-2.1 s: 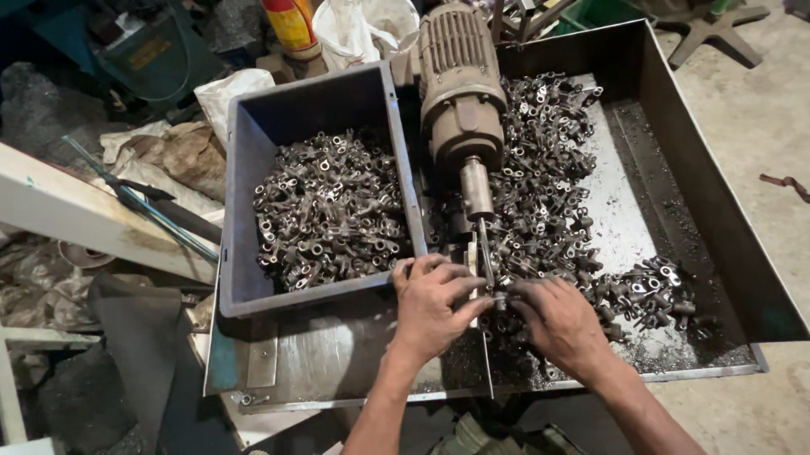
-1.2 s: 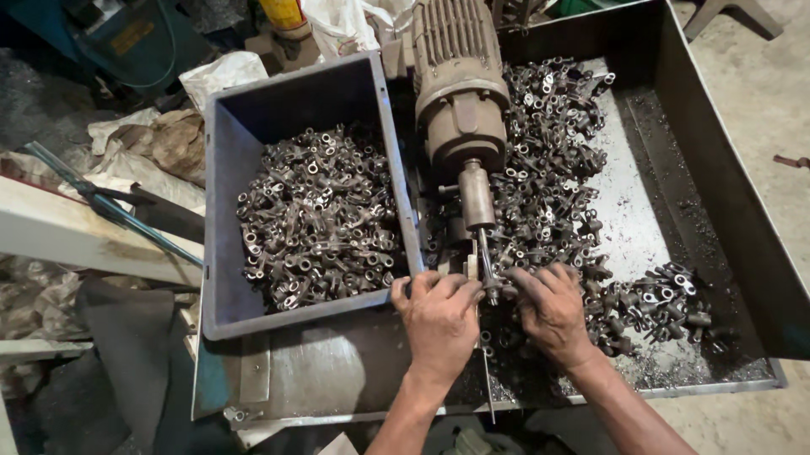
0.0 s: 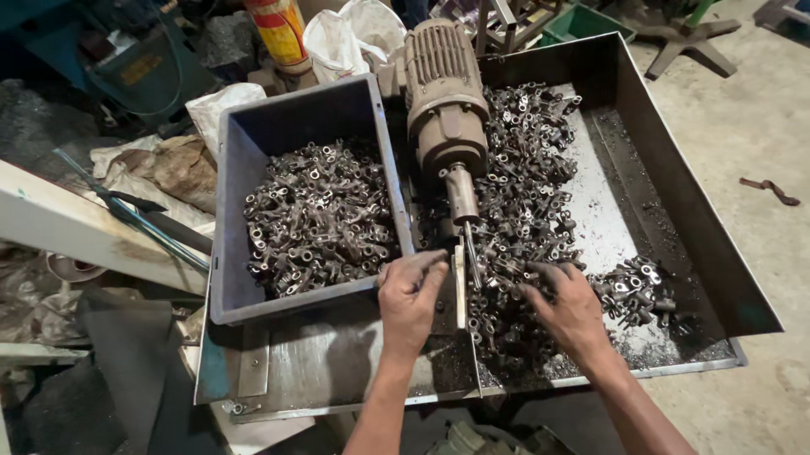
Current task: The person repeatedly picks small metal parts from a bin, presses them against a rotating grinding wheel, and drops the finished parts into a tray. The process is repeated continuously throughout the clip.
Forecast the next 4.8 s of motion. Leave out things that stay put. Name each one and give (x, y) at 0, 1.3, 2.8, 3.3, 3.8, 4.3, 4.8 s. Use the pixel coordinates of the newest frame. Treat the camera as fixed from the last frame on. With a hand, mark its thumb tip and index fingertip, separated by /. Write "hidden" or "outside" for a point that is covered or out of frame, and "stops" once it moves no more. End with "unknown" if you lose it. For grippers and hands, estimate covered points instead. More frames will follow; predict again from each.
small metal rocker arm: hidden (479, 300) (368, 256) hidden hidden hidden hidden
small metal rocker arm: hidden hidden hidden (583, 324) (471, 302) (474, 298) (481, 316)
left hand: (439, 264)/(438, 254) (471, 312)/(463, 282) (370, 265)/(378, 255) (471, 324)/(449, 273) (465, 316)/(459, 294) (476, 320)/(465, 284) (466, 321)/(465, 304)
right hand: (523, 289)/(533, 268) (498, 304)/(491, 290) (569, 338)/(569, 312) (575, 331)/(576, 317) (487, 303)/(480, 292) (487, 313)/(485, 285) (504, 326)/(497, 302)

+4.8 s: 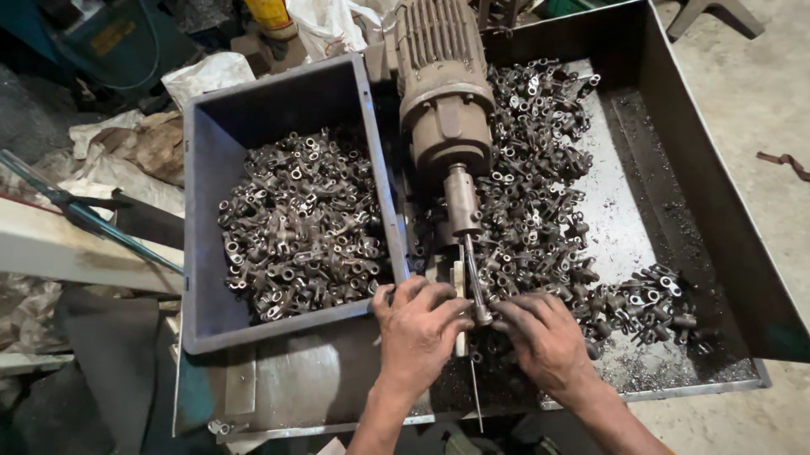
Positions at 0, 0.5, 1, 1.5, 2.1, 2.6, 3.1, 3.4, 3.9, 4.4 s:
small metal rocker arm: (482, 316) (478, 320) (475, 306) (464, 295) hidden hidden hidden hidden hidden hidden
small metal rocker arm: hidden hidden hidden hidden hidden (479, 300) (477, 298) (478, 292) (469, 283) (467, 333)
left hand: (466, 322)/(465, 305) (456, 321)/(453, 299) (451, 313)/(455, 297) (446, 301)/(444, 290) (411, 276)/(407, 259) (469, 322)/(459, 299) (461, 303)/(465, 294) (462, 300)/(465, 289) (448, 294)/(455, 281) (433, 325)/(436, 315)
right hand: (506, 325)/(500, 301) (499, 329)/(497, 305) (496, 315)/(489, 292) (479, 307)/(480, 288) (640, 330)/(633, 307) (503, 306)/(495, 286) (500, 300)/(491, 277) (507, 298)/(496, 273) (488, 290)/(486, 267) (507, 343)/(506, 328)

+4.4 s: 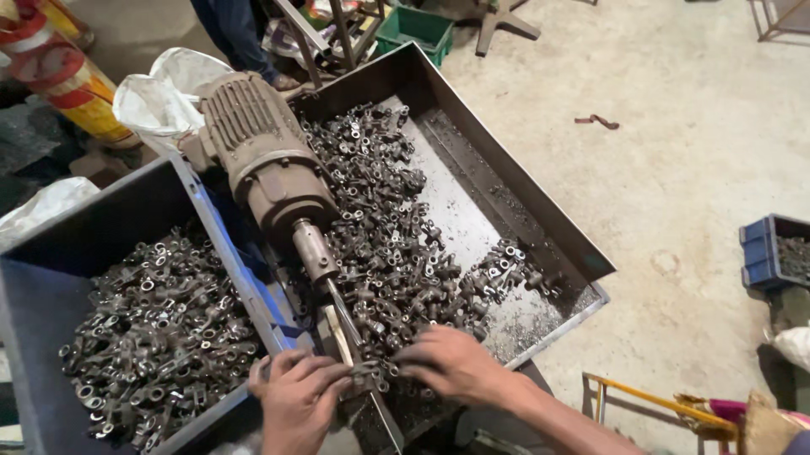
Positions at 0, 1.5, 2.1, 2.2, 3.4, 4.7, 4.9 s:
left hand: (341, 377)/(340, 366) (374, 352)/(365, 339) (365, 349)/(360, 336) (363, 346)/(359, 335) (327, 343)/(315, 329) (355, 346)/(355, 338) (350, 338)/(350, 331)
right hand: (413, 362)/(408, 349) (401, 328)/(397, 323) (406, 325)/(401, 321) (403, 321)/(400, 318) (515, 283)/(506, 267) (389, 328)/(373, 310) (387, 319)/(376, 302)

